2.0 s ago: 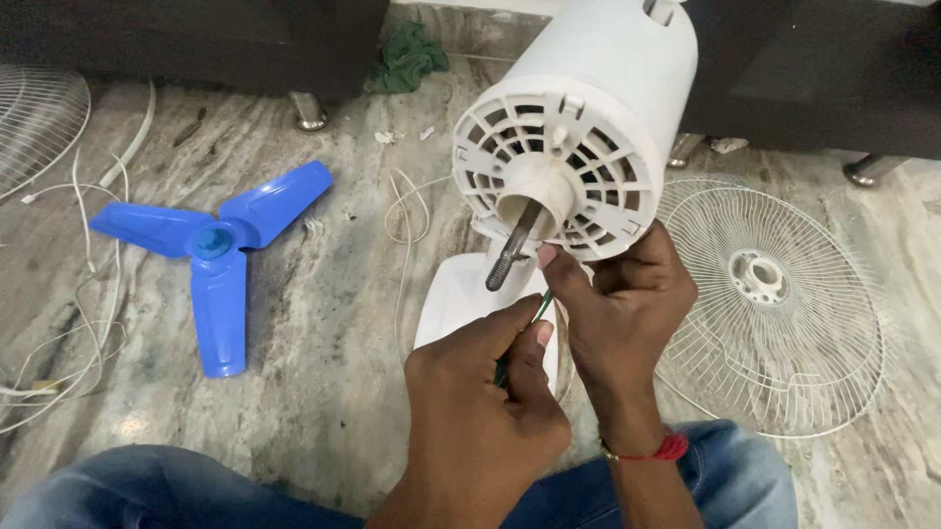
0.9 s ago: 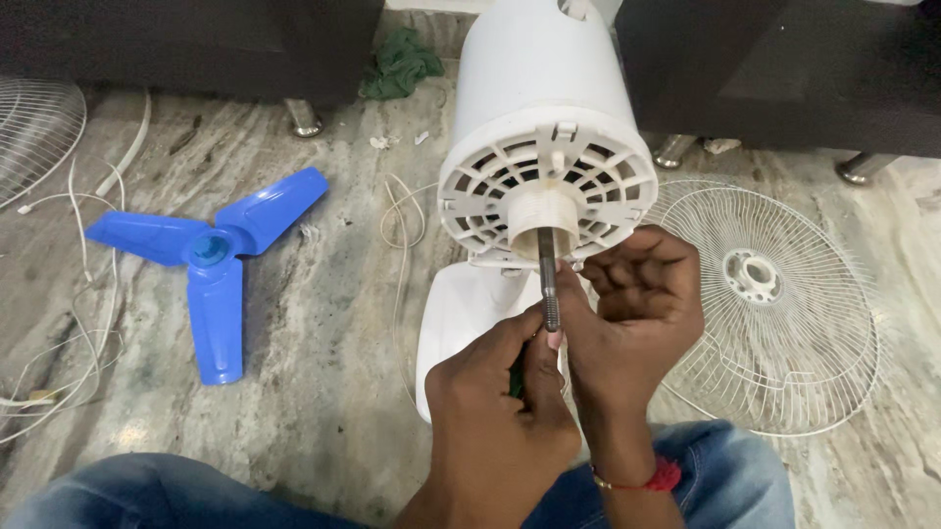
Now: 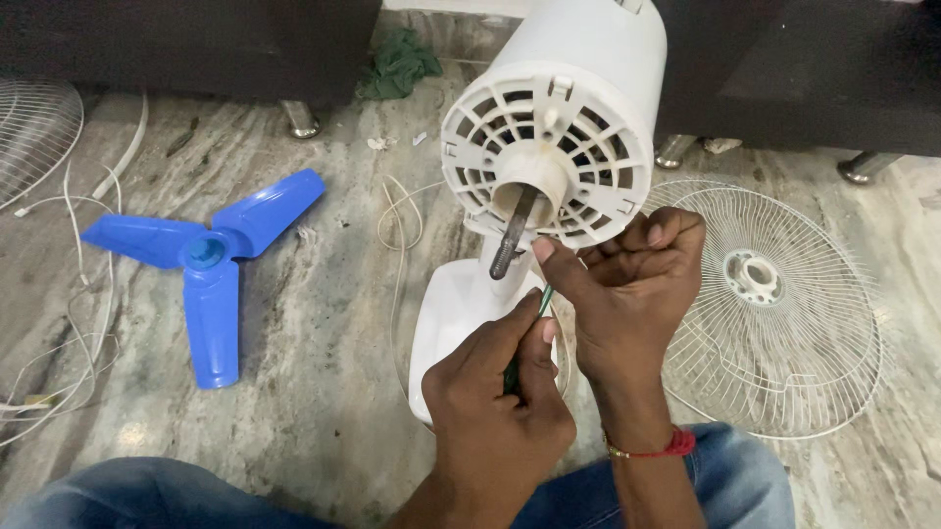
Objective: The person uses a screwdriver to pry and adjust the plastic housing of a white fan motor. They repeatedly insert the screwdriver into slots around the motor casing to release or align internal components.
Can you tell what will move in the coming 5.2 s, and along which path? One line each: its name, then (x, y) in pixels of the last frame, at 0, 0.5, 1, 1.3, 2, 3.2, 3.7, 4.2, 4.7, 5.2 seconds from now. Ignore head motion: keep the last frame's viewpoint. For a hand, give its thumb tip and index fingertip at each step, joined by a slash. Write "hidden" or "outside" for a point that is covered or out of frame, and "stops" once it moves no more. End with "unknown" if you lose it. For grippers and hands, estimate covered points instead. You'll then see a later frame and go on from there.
white table fan body with motor housing: (556, 140) (586, 139) (555, 158) (556, 153) (556, 153) (533, 170) stops
green-handled screwdriver: (526, 341) (531, 344) (538, 349) (555, 338) (682, 346) (570, 398) (553, 395) (543, 385) (528, 393) (535, 395)
left hand: (542, 324)/(538, 295) (549, 331)/(549, 306) (555, 341)/(553, 337) (568, 354)/(550, 353) (558, 276)/(434, 164) (472, 285)/(458, 250) (481, 304)/(461, 270) (477, 299)/(469, 263) (483, 302)/(469, 268) (484, 309)/(472, 276)
right hand: (548, 244)/(639, 232) (563, 244)/(646, 257) (587, 277)/(631, 266) (610, 308)/(645, 289) (648, 286)/(654, 253) (537, 360)/(555, 355) (518, 357)/(538, 359) (513, 345)/(533, 362) (496, 351)/(512, 375) (503, 353)/(521, 381)

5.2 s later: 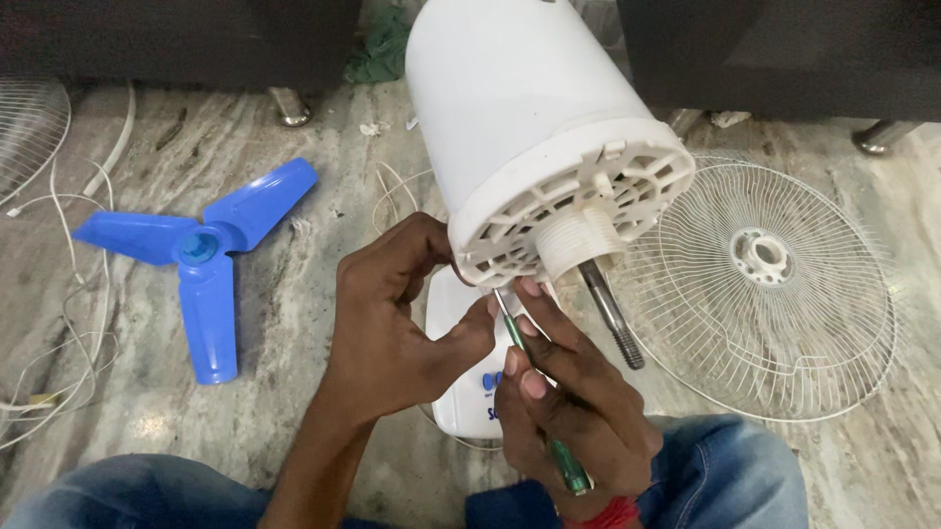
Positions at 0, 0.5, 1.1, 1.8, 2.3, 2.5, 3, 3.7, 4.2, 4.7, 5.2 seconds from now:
white table fan body with motor housing: (541, 150) (523, 142) (544, 146) (554, 150) (535, 154) (536, 154) (542, 143) (542, 143) (551, 137) stops
green-handled screwdriver: (541, 397) (597, 384) (527, 301) (501, 295) (481, 308) (472, 313) (448, 328) (404, 277) (401, 273) (418, 270) (421, 258)
left hand: (485, 302)/(471, 268) (498, 290)/(477, 262) (454, 257)/(437, 217) (477, 276)/(447, 219) (491, 302)/(461, 253) (475, 281)/(450, 244) (473, 302)/(480, 283) (416, 285)/(415, 257) (411, 260)/(417, 253) (438, 270)/(432, 262) (442, 258)/(433, 249)
right hand: (505, 351)/(525, 382) (580, 339)/(601, 352) (565, 308)/(536, 291) (507, 302)/(508, 292) (520, 306)/(513, 295) (493, 309)/(471, 313) (462, 306)/(442, 296) (531, 280)/(620, 251) (532, 274)/(654, 126) (548, 279)/(567, 206) (540, 273)/(578, 199)

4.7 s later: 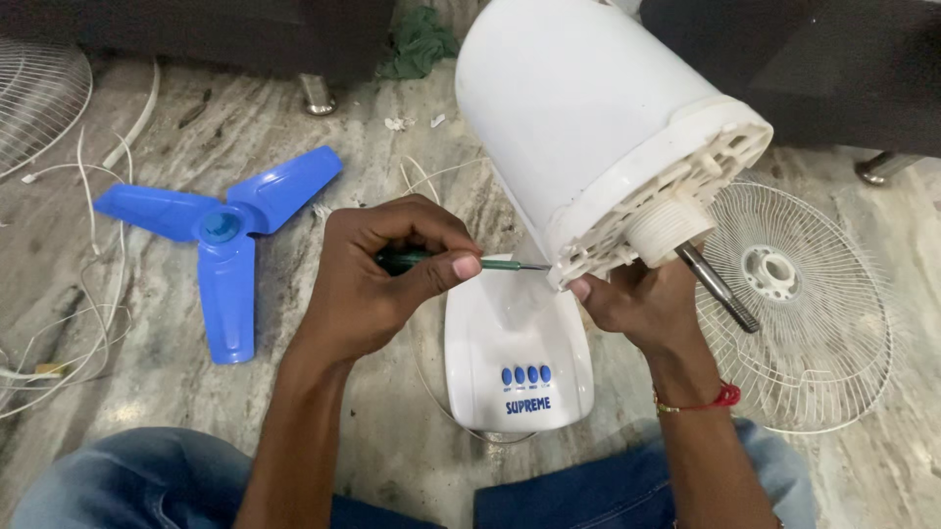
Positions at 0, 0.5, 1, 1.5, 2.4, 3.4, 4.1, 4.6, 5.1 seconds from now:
white table fan body with motor housing: (595, 147) (592, 149) (600, 155) (628, 152) (587, 162) stops
green-handled screwdriver: (456, 264) (459, 253) (448, 262) (448, 259) (473, 272) (474, 274) stops
left hand: (475, 266)/(470, 258) (480, 254)/(472, 245) (473, 261)/(464, 256) (476, 258)/(468, 253) (500, 269)/(492, 262) (504, 274)/(494, 265) stops
right hand: (573, 284)/(596, 214) (567, 277)/(607, 209) (563, 286)/(628, 208) (553, 280)/(730, 205) (598, 299)/(656, 215) (595, 297)/(639, 228) (585, 289)/(662, 219) (589, 285)/(650, 213) (612, 292)/(659, 223)

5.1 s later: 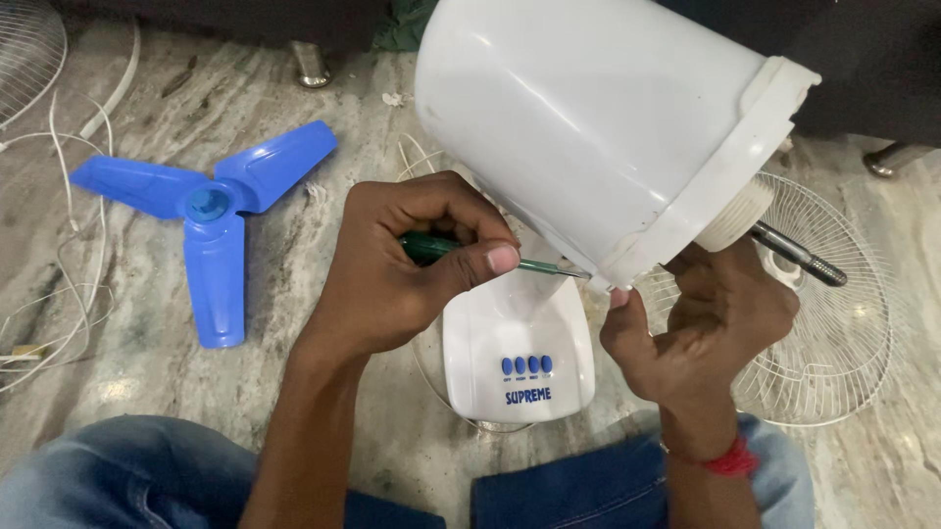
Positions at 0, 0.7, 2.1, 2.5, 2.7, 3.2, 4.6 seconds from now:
white table fan body with motor housing: (600, 138) (605, 140) (600, 130) (586, 135) (581, 134) (585, 131) (592, 136)
right hand: (626, 277)/(679, 204) (641, 261)/(669, 224) (632, 260)/(697, 198) (633, 272)/(691, 185) (632, 271)/(658, 216) (623, 260)/(653, 191) (593, 272)/(633, 184)

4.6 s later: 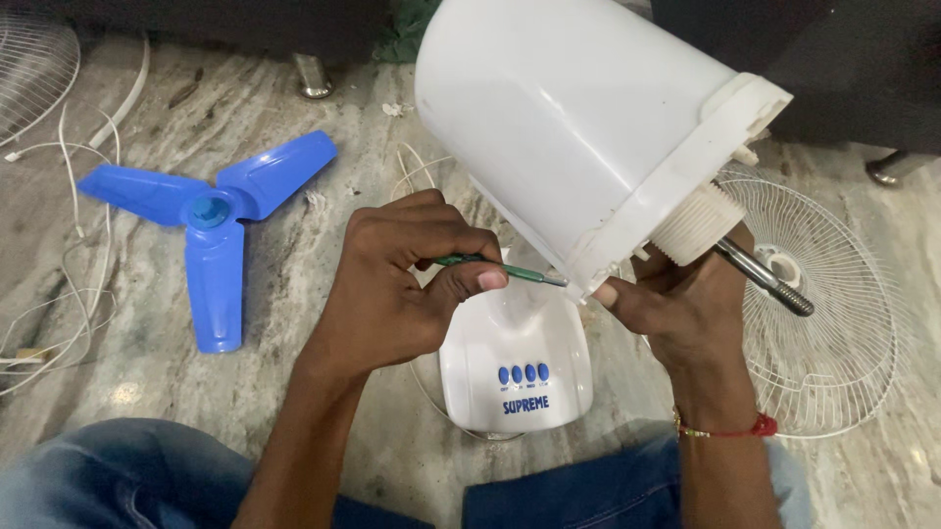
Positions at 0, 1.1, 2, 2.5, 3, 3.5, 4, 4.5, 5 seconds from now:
white table fan body with motor housing: (585, 147) (560, 152) (567, 153) (592, 155) (632, 125) (640, 111) (599, 112) (595, 122) (585, 117)
green-handled screwdriver: (485, 266) (524, 284) (512, 285) (516, 268) (520, 249) hidden hidden hidden hidden
left hand: (515, 280)/(501, 257) (501, 278)/(520, 260) (557, 311)/(526, 282) (559, 314)/(534, 285) (566, 272)/(538, 245) (542, 235)/(535, 208) (518, 226)/(523, 203) (513, 230)/(518, 223) (508, 227)/(519, 216)
right hand: (587, 280)/(626, 194) (577, 288)/(623, 182) (551, 289)/(584, 214) (549, 290)/(591, 218) (571, 256)/(625, 188) (549, 222)/(603, 175) (539, 234)/(592, 181) (611, 253)/(622, 211) (604, 255)/(594, 221)

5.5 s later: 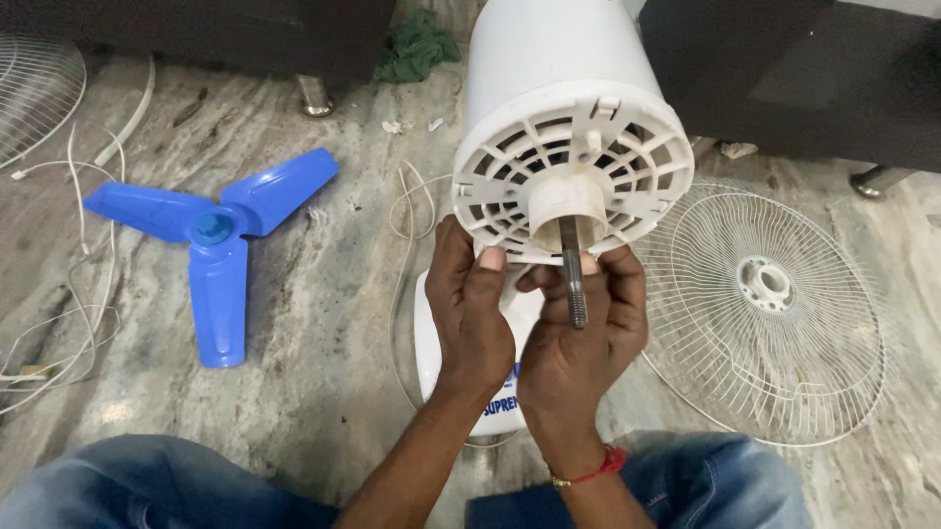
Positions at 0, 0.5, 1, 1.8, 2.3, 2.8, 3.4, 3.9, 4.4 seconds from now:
white table fan body with motor housing: (568, 144) (548, 145) (550, 147) (549, 151) (552, 152) (560, 154) (560, 155) (559, 162) (564, 147)
left hand: (498, 248)/(510, 215) (498, 259)/(498, 209) (500, 257)/(502, 211) (500, 255)/(503, 234) (504, 255)/(499, 236) (490, 277)/(502, 241) (477, 277)/(471, 243) (473, 276)/(489, 248) (479, 262)/(479, 239)
right hand: (586, 260)/(589, 246) (583, 235)/(652, 200) (577, 243)/(672, 212) (544, 248)/(637, 226) (550, 252)/(648, 227) (490, 270)/(632, 180) (492, 265)/(601, 197) (482, 266)/(580, 201) (485, 255)/(584, 188)

